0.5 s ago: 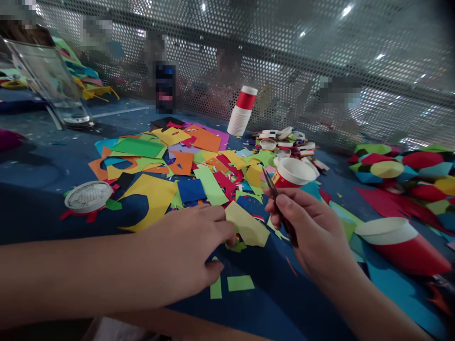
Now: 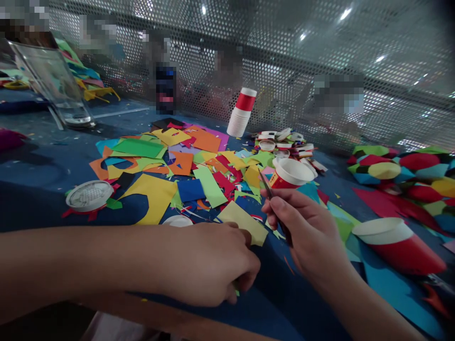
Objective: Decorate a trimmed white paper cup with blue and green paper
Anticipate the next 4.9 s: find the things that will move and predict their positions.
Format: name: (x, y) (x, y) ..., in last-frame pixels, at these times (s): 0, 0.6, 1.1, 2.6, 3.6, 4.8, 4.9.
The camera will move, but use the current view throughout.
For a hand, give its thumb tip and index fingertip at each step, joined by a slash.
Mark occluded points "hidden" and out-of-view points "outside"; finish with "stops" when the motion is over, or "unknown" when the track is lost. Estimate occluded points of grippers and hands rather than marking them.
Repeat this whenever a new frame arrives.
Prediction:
dark thread snips: (277, 208) (280, 209) (272, 220) (275, 224) (276, 224) (269, 225) (268, 225)
light green paper rectangle: (236, 292) (246, 248) (256, 199) (255, 205) (265, 200) (254, 196) (253, 197)
left hand: (229, 302)/(240, 290) (236, 268)/(235, 263) (253, 203)/(231, 185) (250, 211)/(237, 188) (265, 209)/(241, 192) (254, 194)/(248, 162) (256, 197)/(249, 163)
right hand: (261, 199)/(264, 196) (267, 195)/(265, 195) (265, 206)/(260, 208) (271, 211)/(263, 215) (273, 208)/(264, 218) (261, 208)/(256, 219) (260, 208)/(253, 218)

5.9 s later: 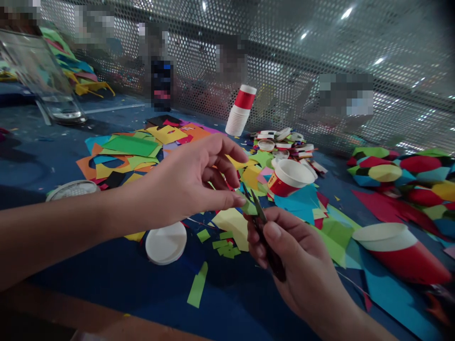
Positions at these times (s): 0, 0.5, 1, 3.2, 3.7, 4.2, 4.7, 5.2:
dark thread snips: (264, 237) (267, 238) (282, 224) (261, 225) stops
light green paper rectangle: (249, 207) (251, 207) (253, 204) hidden hidden hidden hidden (239, 244)
left hand: (250, 203)/(243, 166) (251, 202)/(240, 157) (251, 200)/(243, 165) (205, 196)/(206, 191) (206, 196)/(203, 192) (204, 204)/(207, 196) (215, 259)/(219, 246) (196, 294)/(204, 263)
right hand: (257, 218)/(253, 225) (260, 217)/(256, 227) (283, 206)/(271, 217) unknown

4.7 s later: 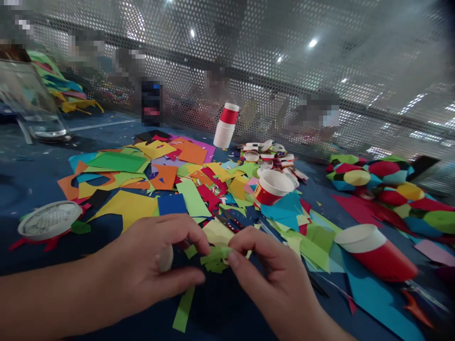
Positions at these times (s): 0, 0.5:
left hand: (200, 275)/(203, 261) (183, 316)/(191, 281)

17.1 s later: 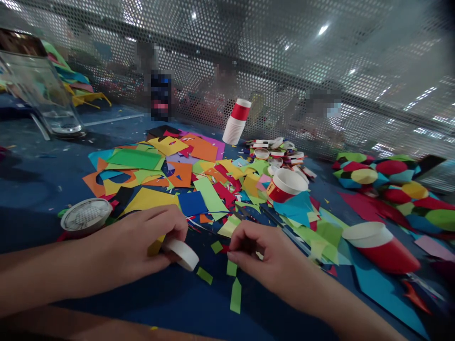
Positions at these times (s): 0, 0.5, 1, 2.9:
dark thread snips: (261, 232) (261, 232) (250, 221) (283, 214)
light green paper rectangle: (232, 266) (236, 251) stops
trimmed white paper cup: (181, 254) (169, 279) hidden (174, 214)
left hand: (171, 244)/(174, 246) (152, 324)/(189, 275) unknown
right hand: (231, 256)/(233, 258) (282, 218)/(274, 206) (257, 227)/(257, 219) (267, 212)/(261, 203)

